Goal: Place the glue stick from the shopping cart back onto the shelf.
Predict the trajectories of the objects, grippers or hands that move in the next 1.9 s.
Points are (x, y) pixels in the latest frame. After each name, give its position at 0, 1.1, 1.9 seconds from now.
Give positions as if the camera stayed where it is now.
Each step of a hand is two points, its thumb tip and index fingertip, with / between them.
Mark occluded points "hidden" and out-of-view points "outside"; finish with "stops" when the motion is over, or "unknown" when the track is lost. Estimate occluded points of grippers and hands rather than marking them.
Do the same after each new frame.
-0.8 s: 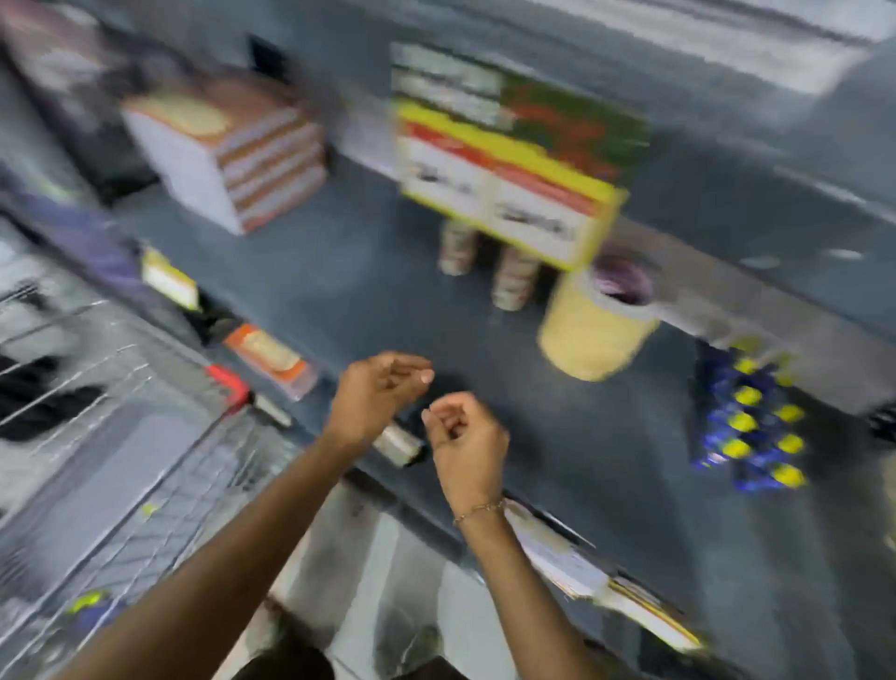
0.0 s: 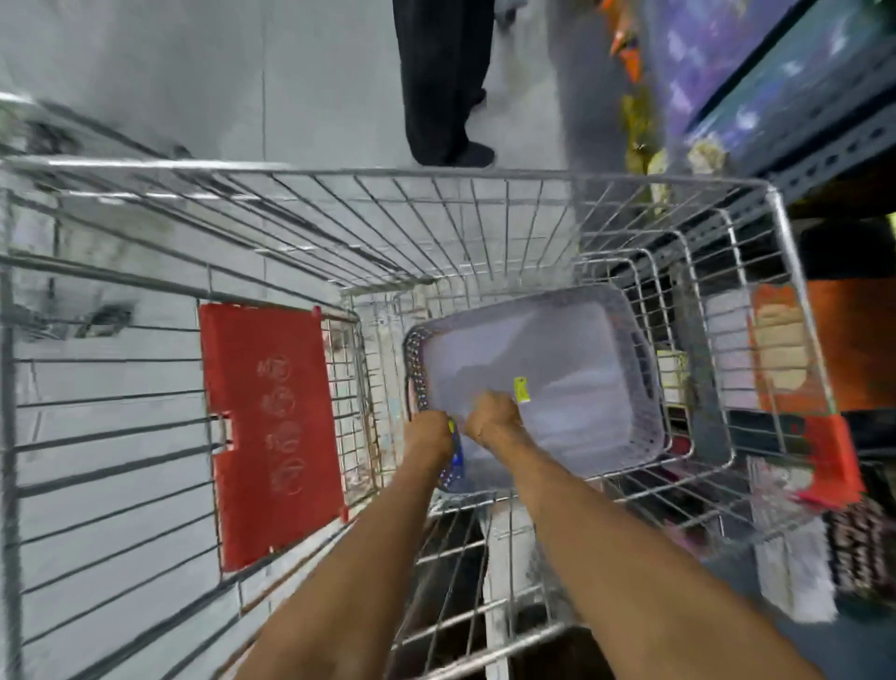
blue glue stick with yellow cap: (455, 450) (864, 471) outside
blue glue stick with yellow cap: hidden (829, 501) outside
left hand: (443, 429)/(438, 430) (840, 485)/(885, 494) outside
right hand: (468, 415)/(472, 410) (823, 514)/(796, 488) outside

